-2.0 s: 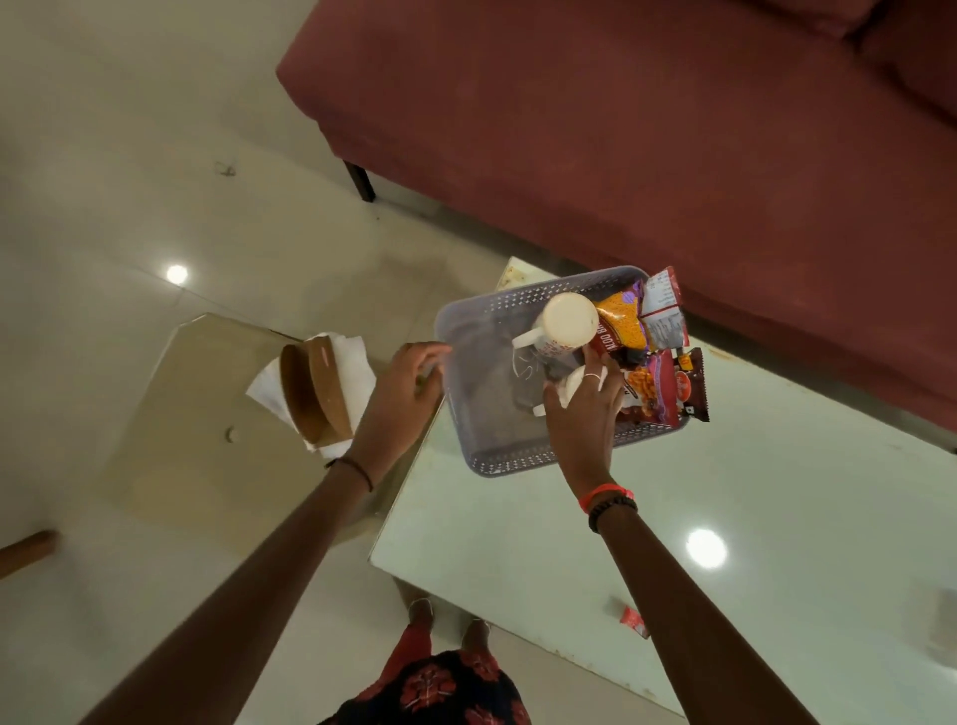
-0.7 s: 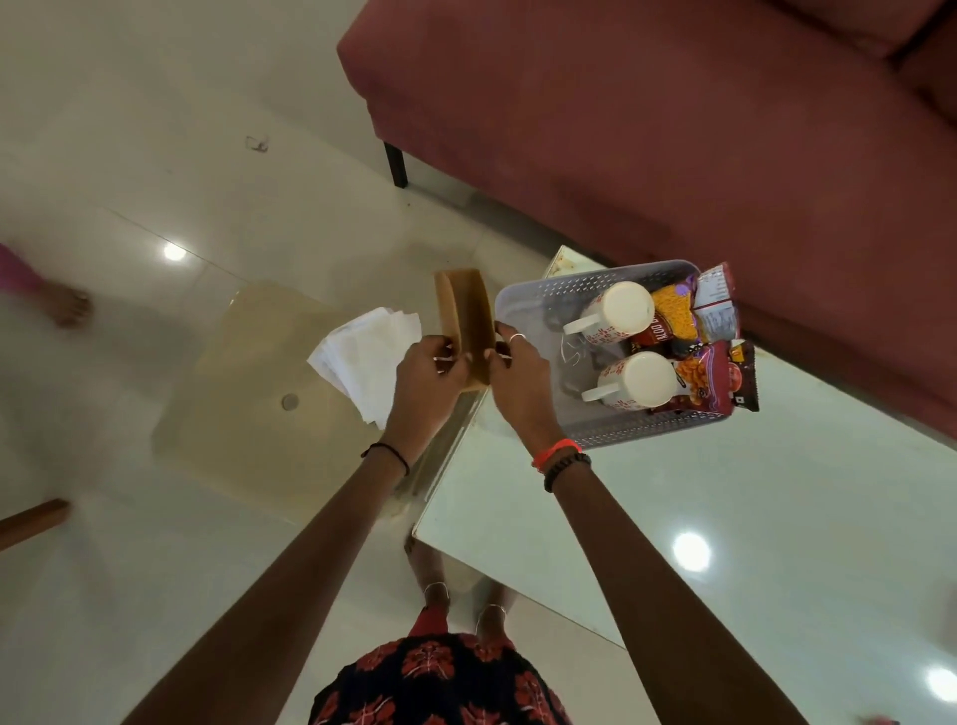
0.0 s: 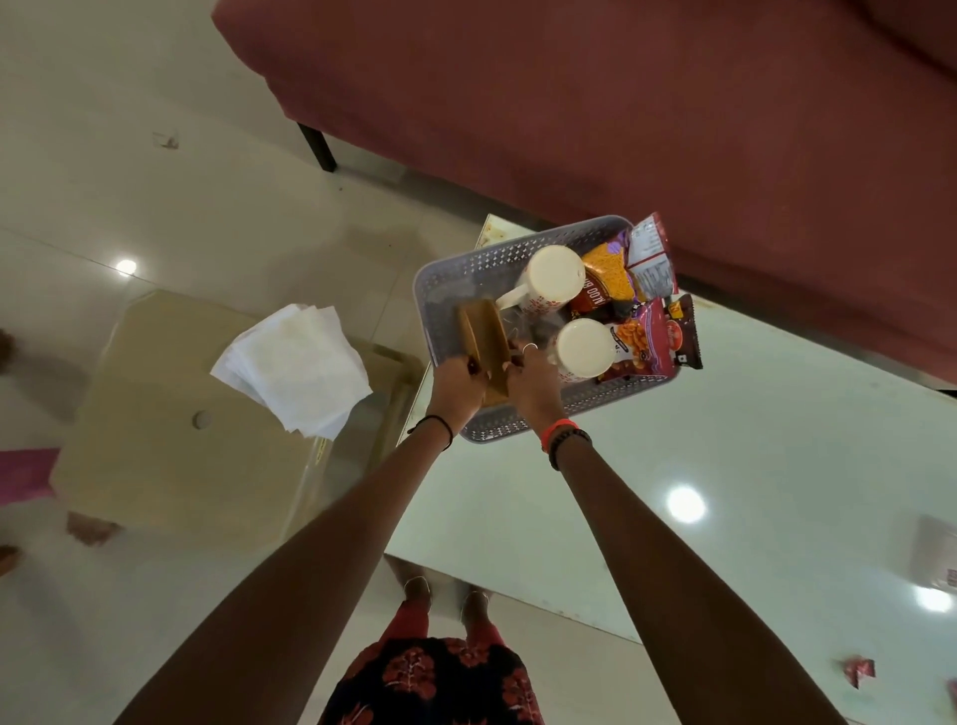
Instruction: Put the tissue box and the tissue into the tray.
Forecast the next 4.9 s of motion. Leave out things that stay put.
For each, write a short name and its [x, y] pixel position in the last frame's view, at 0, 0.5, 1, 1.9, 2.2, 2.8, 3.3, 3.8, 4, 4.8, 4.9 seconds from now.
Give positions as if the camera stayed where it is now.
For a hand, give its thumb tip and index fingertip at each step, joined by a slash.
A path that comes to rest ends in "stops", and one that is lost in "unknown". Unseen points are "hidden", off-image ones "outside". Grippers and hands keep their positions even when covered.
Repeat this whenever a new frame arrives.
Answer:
brown wooden tissue holder: [483, 344] [483, 344] [471, 318] [489, 338] stops
stack of white tissues: [296, 368] [296, 368] [296, 368] [318, 363] [350, 370] [450, 397] [493, 394] [506, 413] [500, 419] [484, 354] [486, 352]
left hand: [486, 369]/[487, 382] [488, 369]/[489, 380] [388, 385]/[378, 362] [299, 396]/[277, 414] [302, 375]/[334, 376] [421, 406]/[398, 339] [460, 402]/[461, 357] [468, 395]/[462, 375] [477, 381]/[472, 381] [483, 328]/[472, 325] [482, 325]/[469, 316]
right hand: [513, 366]/[510, 352] [511, 363]/[506, 350] [438, 323]/[440, 317] [324, 373]/[336, 360] [339, 373]/[344, 347] [470, 421]/[481, 353] [535, 425]/[548, 399] [537, 438]/[554, 427] [541, 426]/[551, 405] [497, 400]/[496, 402] [499, 395]/[497, 397]

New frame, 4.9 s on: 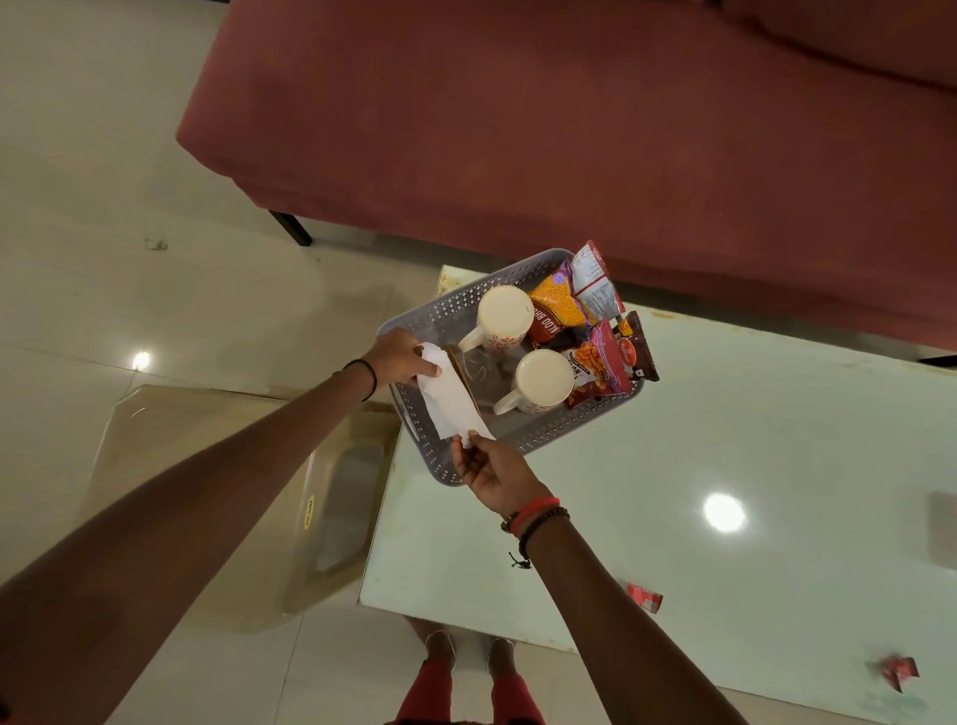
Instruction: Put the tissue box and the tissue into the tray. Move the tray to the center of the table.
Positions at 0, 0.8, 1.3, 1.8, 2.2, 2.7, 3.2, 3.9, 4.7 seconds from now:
cream patterned mug: [541, 380] [541, 380] [541, 380] [541, 380] [541, 380] [552, 431] [600, 549] outside outside
brown wooden tissue holder: [464, 383] [464, 383] [464, 383] [464, 383] [464, 383] [469, 419] [491, 503] [683, 717] [854, 586]
stack of white tissues: [450, 396] [447, 389] [452, 390] [452, 390] [452, 390] [453, 422] [469, 509] outside [860, 590]
grey perforated plastic tray: [507, 363] [507, 363] [507, 363] [507, 363] [509, 362] [522, 408] [568, 513] outside [937, 622]
left hand: [439, 372]/[422, 366] [446, 362]/[425, 358] [377, 364]/[364, 365] [416, 410]/[416, 407] [414, 415]/[418, 404] [412, 426]/[418, 419] [410, 524]/[411, 495] [582, 696]/[596, 677] [803, 566]/[780, 531]
right hand: [465, 436]/[461, 439] [469, 422]/[466, 429] [567, 400]/[564, 404] [653, 309]/[643, 317] [617, 307]/[616, 313] [662, 381]/[642, 374] [763, 527]/[741, 502] outside outside

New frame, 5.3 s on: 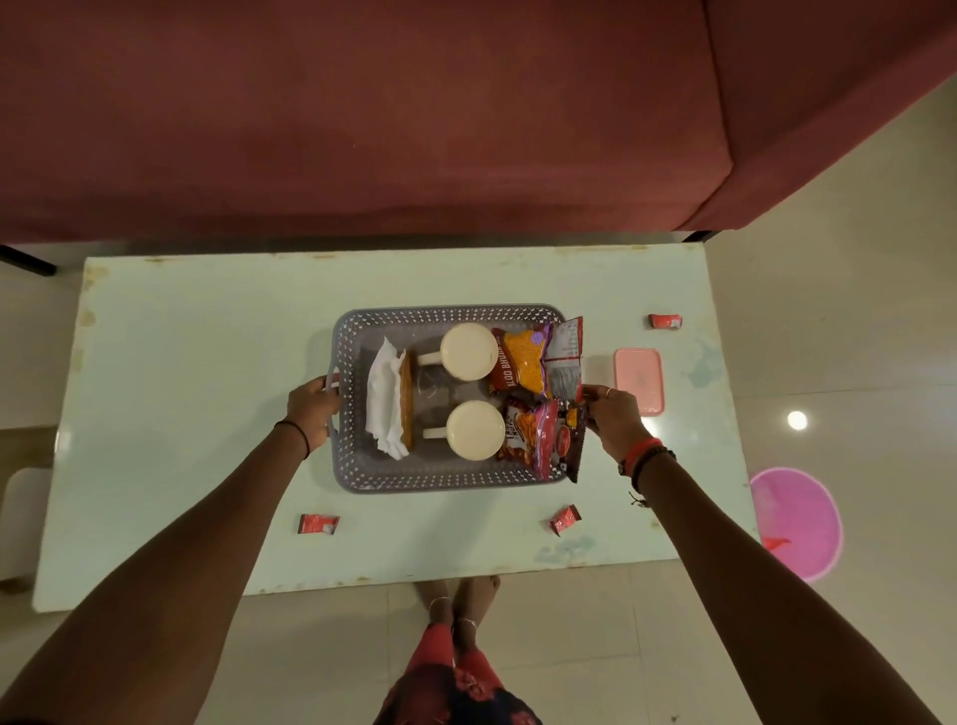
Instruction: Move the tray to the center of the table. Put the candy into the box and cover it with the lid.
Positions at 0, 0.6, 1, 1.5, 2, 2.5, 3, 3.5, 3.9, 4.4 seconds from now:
small clear plastic box: [636, 383] [636, 383] [636, 383] [636, 383] [636, 383] [636, 383] [622, 389] [622, 389] [615, 383] [611, 389]
left hand: [346, 402]/[347, 383] [339, 393]/[343, 375] [333, 395]/[305, 382] [381, 441]/[363, 425] [601, 474]/[595, 458] [622, 395]/[602, 395] [615, 386]/[626, 391] [617, 388]/[624, 391] [612, 385]/[615, 391] [604, 392]/[601, 405]
right hand: [595, 423]/[573, 403] [580, 408]/[559, 390] [581, 404]/[574, 392] [627, 466]/[620, 453] [673, 464]/[676, 457] [652, 386]/[664, 353] [646, 386]/[652, 345] [648, 384]/[653, 343] [648, 373]/[648, 325] [674, 370]/[675, 370]

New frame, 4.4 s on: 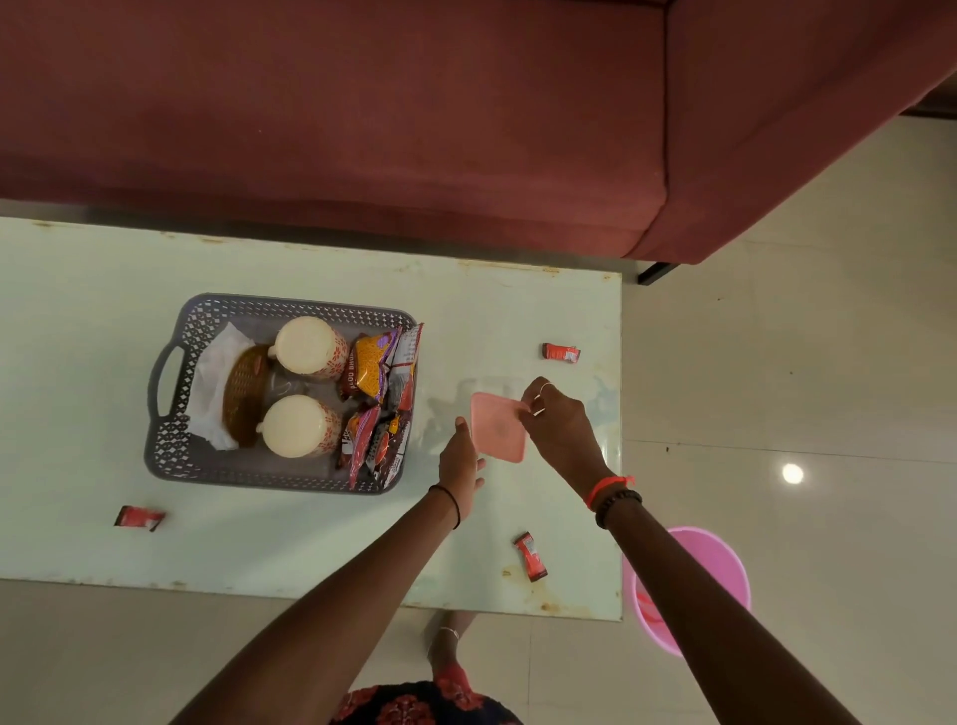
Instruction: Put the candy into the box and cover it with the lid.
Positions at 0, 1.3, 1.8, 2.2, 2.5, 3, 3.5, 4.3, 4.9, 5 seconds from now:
pink rectangular lid: [498, 426] [481, 497] stops
red wrapped candy: hidden [411, 544] [470, 505] [495, 407] stops
red wrapped candy: [531, 556] [529, 545] [540, 539] [550, 516] [542, 443] [506, 418] stops
red wrapped candy: [561, 353] [561, 353] [561, 353] [561, 353] [561, 353] [550, 350] [542, 369] [500, 423] [489, 423] [489, 423]
left hand: [459, 421]/[469, 434] [409, 557]/[397, 538] [472, 521]/[459, 508] [502, 424]/[476, 409] [478, 427]/[457, 408] [476, 424]/[464, 408] [473, 424]/[463, 408] [434, 512]/[439, 493] [145, 551]/[145, 507] [143, 539]/[139, 503]
right hand: [524, 408]/[525, 409] [520, 560]/[534, 537] [541, 557]/[536, 542] [558, 507]/[552, 510] [544, 434]/[545, 432] [560, 363]/[547, 352] [556, 374]/[552, 371] [499, 437]/[503, 433] [457, 482]/[455, 471] [458, 472]/[456, 462]

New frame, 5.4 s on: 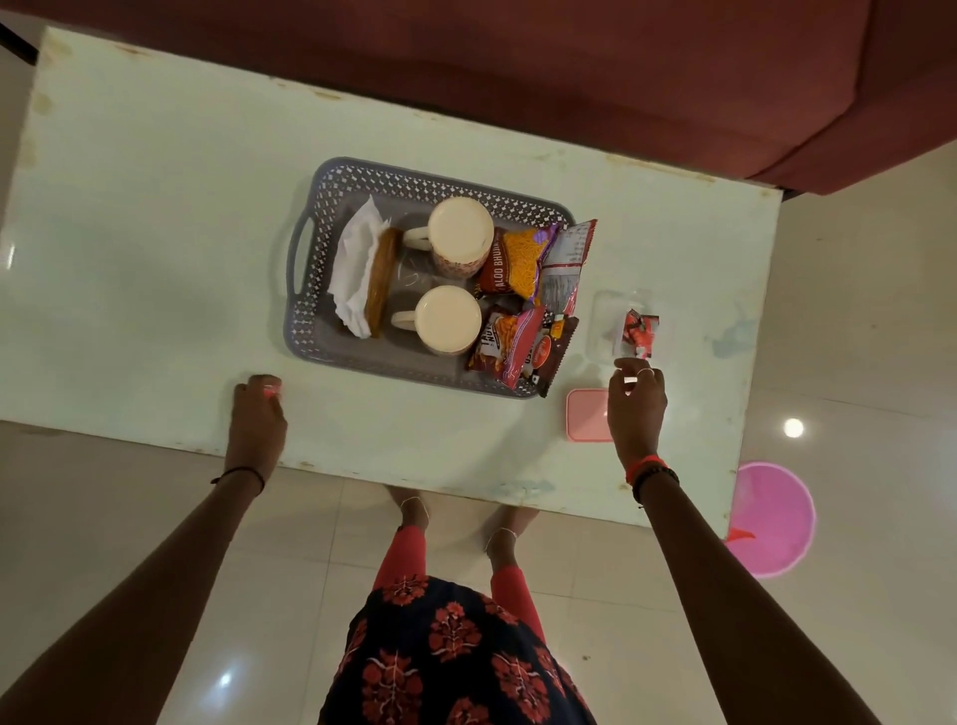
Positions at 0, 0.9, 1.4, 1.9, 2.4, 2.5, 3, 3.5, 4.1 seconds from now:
pink rectangular lid: [592, 414] [592, 414] [581, 416] [652, 416] [659, 333] [643, 331] [626, 343] [631, 346] [634, 348]
small clear plastic box: [627, 324] [627, 324] [627, 324] [630, 332] [631, 342] [629, 341] [628, 349] [636, 350] [642, 350]
red wrapped candy: [271, 390] [667, 331] [668, 320] [668, 320] [668, 320] hidden hidden hidden hidden
left hand: [270, 398]/[275, 390] [655, 345]/[658, 334] [623, 321]/[610, 284] [613, 336]/[608, 319] [619, 325]/[616, 351] [621, 323]/[618, 348] [620, 340]/[610, 334] [622, 348]/[628, 303] [625, 362]/[645, 319]
right hand: [624, 376]/[616, 366] [639, 418]/[646, 398] [609, 431]/[634, 386] [693, 429]/[693, 431] [668, 361]/[677, 331] [647, 365]/[657, 328] [622, 386]/[641, 345] [626, 384]/[651, 349] [661, 381]/[650, 349]

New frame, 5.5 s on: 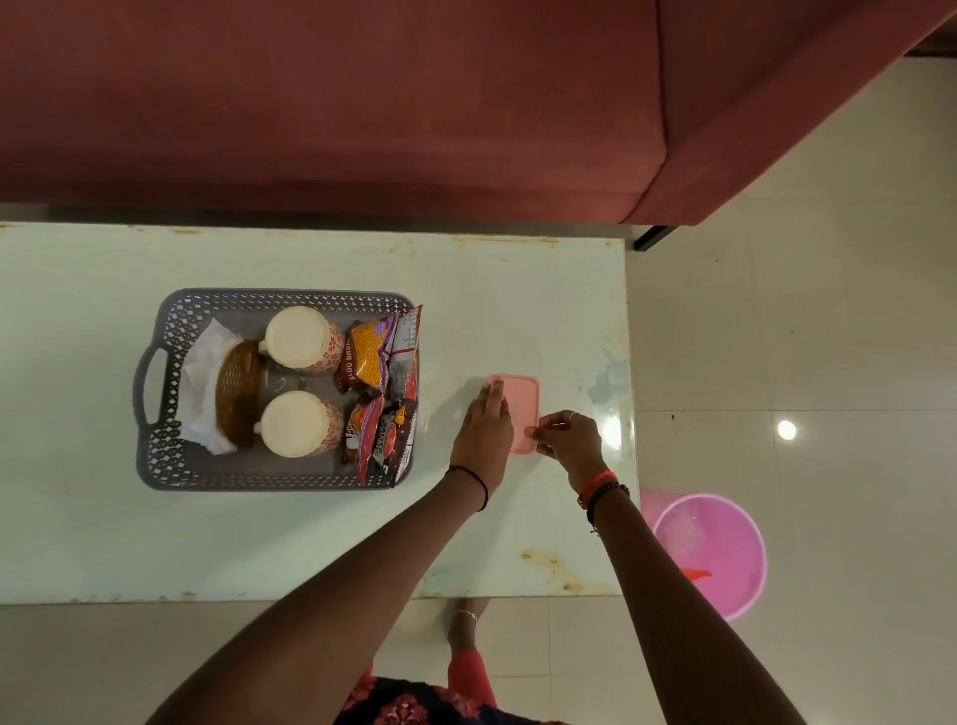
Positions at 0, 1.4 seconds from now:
pink rectangular lid: [513, 411] [446, 391]
small clear plastic box: [511, 414] [446, 394]
left hand: [497, 428]/[503, 388] [454, 428]/[463, 433]
right hand: [528, 438]/[540, 430] [488, 425]/[478, 410]

